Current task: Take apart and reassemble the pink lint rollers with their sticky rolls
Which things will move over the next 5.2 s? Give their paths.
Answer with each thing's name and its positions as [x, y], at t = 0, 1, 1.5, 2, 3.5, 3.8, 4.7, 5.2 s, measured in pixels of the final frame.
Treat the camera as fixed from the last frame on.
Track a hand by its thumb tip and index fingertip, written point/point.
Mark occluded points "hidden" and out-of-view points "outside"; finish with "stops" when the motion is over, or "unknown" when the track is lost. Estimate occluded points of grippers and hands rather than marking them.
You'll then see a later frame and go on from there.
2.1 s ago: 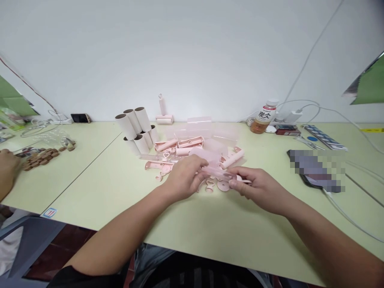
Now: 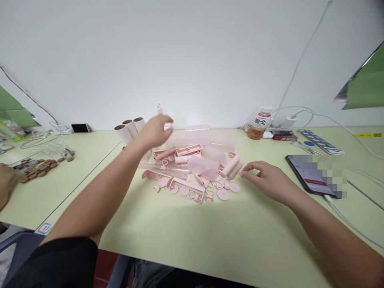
white sticky roll: [164, 128] [164, 128] [169, 116] [277, 166] [180, 127] [196, 133] [222, 176] [211, 198]
pink roller frame: [164, 125] [164, 125] [169, 112] [259, 161] [175, 139] [192, 144] [233, 184] [220, 204]
translucent pink roller handle: hidden [161, 116] [167, 101] [229, 150] [164, 157] [177, 163] [214, 195] [243, 220]
translucent pink roller cover: [164, 129] [164, 129] [168, 117] [284, 168] [211, 150] [218, 157] stops
pink heart-loop handle cap: [159, 106] hidden hidden [199, 141] hidden hidden hidden [260, 227]
left hand: [171, 129]/[173, 123] [166, 110]/[161, 103] [165, 86]/[166, 88] [191, 134]/[193, 131] [176, 158]/[174, 157] [188, 167]/[187, 162] [205, 192]/[205, 194] [223, 180]/[220, 172]
right hand: [241, 171]/[244, 175] [240, 171]/[241, 178] [239, 171]/[239, 174] [241, 175]/[245, 160] [214, 152]/[215, 144] [221, 152]/[222, 139] [226, 193]/[232, 200] [224, 190]/[222, 180]

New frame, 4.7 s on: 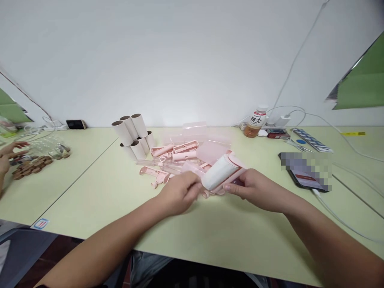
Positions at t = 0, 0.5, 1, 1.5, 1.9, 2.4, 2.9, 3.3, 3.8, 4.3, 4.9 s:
white sticky roll: [218, 172] [207, 192] [216, 195] [199, 169] [201, 173] [213, 171] [206, 163] [213, 161] [231, 156] [171, 111] [121, 105]
pink roller frame: [229, 179] [215, 198] [214, 216] [226, 180] [242, 202] [236, 199] [236, 197] [232, 191] [244, 186] [237, 189] [236, 188]
translucent pink roller handle: [211, 187] [234, 209] [240, 239] [221, 208] [266, 232] [258, 226] [254, 226] [248, 217] [262, 213] [256, 218] [252, 215]
pink heart-loop handle cap: hidden [252, 219] [263, 270] [216, 232] [296, 258] [280, 253] [277, 257] [265, 246] [281, 244] [272, 247] [266, 243]
left hand: [201, 187]/[202, 189] [219, 175]/[217, 168] [233, 203]/[225, 190] [213, 173]/[203, 163] [196, 153]/[190, 157] [207, 164]/[196, 162] [203, 159]/[185, 154] [214, 166]/[194, 163] [217, 154]/[214, 149] [177, 107]/[163, 91] [130, 101]/[114, 90]
right hand: [222, 187]/[227, 195] [220, 185]/[218, 175] [226, 204]/[227, 187] [235, 183]/[243, 175] [230, 178]/[222, 176] [229, 178]/[220, 180] [230, 178]/[218, 170] [228, 163]/[227, 166] [242, 153]/[248, 163] [236, 158]/[233, 161] [233, 159]/[234, 164]

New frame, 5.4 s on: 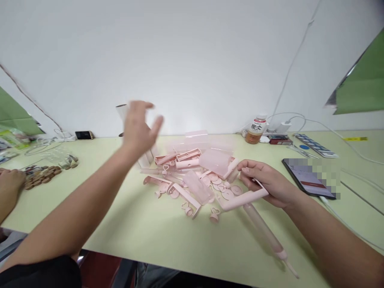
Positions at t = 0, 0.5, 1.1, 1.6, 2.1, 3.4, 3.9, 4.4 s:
pink roller frame: [243, 198] [247, 190] [178, 155] [177, 149] hidden hidden hidden hidden
translucent pink roller handle: [263, 229] [270, 208] [258, 159] [229, 181] [231, 176] [173, 173] [168, 169] [168, 169]
pink heart-loop handle cap: [286, 262] [297, 224] [252, 180] stops
left hand: [164, 123]/[158, 114] [253, 188]/[246, 190] [185, 153]/[180, 154] [178, 145]/[178, 146] [177, 159]/[177, 160] [167, 175]/[167, 173] [167, 165]/[165, 165] [158, 163]/[160, 161]
right hand: [239, 169]/[241, 174] [253, 154]/[249, 161] [253, 168]/[254, 176] [230, 192]/[221, 182] [229, 184]/[221, 177] [247, 168]/[244, 167] [247, 169]/[243, 162] [254, 163]/[250, 157]

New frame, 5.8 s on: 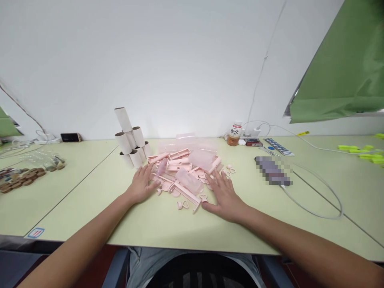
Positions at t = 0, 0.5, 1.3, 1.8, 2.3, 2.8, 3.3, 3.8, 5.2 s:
white sticky roll: [123, 119] [123, 119] [123, 119] [123, 119] [123, 119] [123, 119] [139, 114] [182, 168] [186, 174]
pink roller frame: [187, 195] [189, 195] [189, 192] [187, 189] [190, 187] stops
left hand: [160, 180]/[154, 164] [170, 200]/[164, 166] [185, 207]/[177, 171] [164, 178]/[156, 162] [163, 171]/[158, 160] [134, 120]/[116, 108] [150, 118]/[138, 112] [186, 174]/[184, 163] [193, 181]/[189, 164]
right hand: [203, 203]/[205, 174] [202, 197]/[207, 169] [193, 210]/[193, 176] [197, 202]/[202, 170] [200, 196]/[203, 168] [204, 196]/[203, 170] [208, 191]/[207, 174] [215, 162]/[212, 162] [215, 179]/[224, 178]

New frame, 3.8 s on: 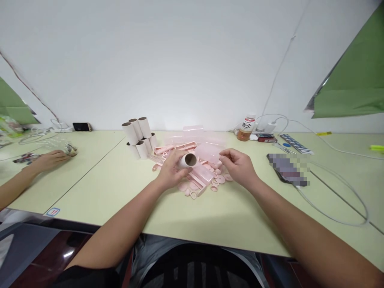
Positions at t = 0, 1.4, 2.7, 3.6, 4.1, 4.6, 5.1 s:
white sticky roll: [187, 161] [191, 167] [207, 182] [190, 172] [195, 166] [196, 166] [200, 165]
round pink roll end cap: hidden [230, 170] [217, 175] [190, 156] [181, 163] [190, 167] [199, 172]
round pink roll end cap: hidden hidden hidden [218, 179] [217, 176] [213, 167] [215, 163]
left hand: [191, 167]/[189, 156] [198, 174]/[195, 157] [216, 191]/[213, 172] [194, 167]/[187, 156] [186, 156]/[176, 167] [187, 155]/[180, 167] [192, 161]/[187, 172]
right hand: [222, 156]/[219, 156] [221, 173]/[230, 173] [215, 182]/[212, 168] [224, 165]/[224, 168] [221, 183]/[221, 182] [214, 172]/[221, 172] [216, 168]/[217, 164]

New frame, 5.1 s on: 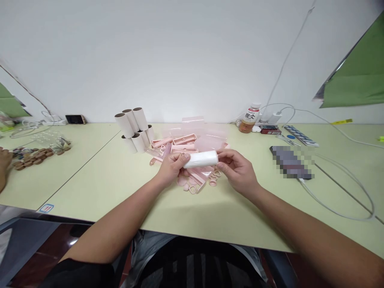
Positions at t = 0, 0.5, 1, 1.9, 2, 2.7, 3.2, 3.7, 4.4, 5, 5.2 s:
white sticky roll: [201, 159] [218, 158] [233, 156] [237, 145] [250, 136] [232, 150] [221, 160] [206, 191] [203, 177] [207, 170] [205, 172]
pink roller frame: [196, 177] [194, 175] [192, 174] [176, 153] [176, 151] [175, 155] [187, 162] [175, 153] [182, 160] [193, 162] [196, 160]
round pink roll end cap: [199, 166] [210, 171] [235, 169] [230, 151] [243, 140] [232, 149] [238, 154] [216, 184] [214, 165] [218, 157] [216, 160]
round pink roll end cap: [217, 158] [228, 143] [230, 139] hidden hidden hidden hidden hidden hidden hidden hidden
left hand: [192, 155]/[187, 167] [208, 176]/[203, 187] [181, 164]/[184, 163] [177, 150]/[176, 152] [178, 150]/[177, 151] [182, 147]/[179, 147] [185, 148]/[190, 155] [171, 141]/[174, 146] [181, 147]/[183, 149] [199, 153]/[198, 154] [202, 156]/[200, 155]
right hand: [218, 163]/[219, 158] [206, 180]/[218, 143] [229, 174]/[230, 142] [226, 156]/[239, 133] [238, 145]/[255, 130] [231, 151]/[222, 145] [240, 151]/[213, 155] [217, 181]/[192, 183] [214, 161]/[193, 174] [219, 153]/[194, 168] [216, 155]/[194, 170]

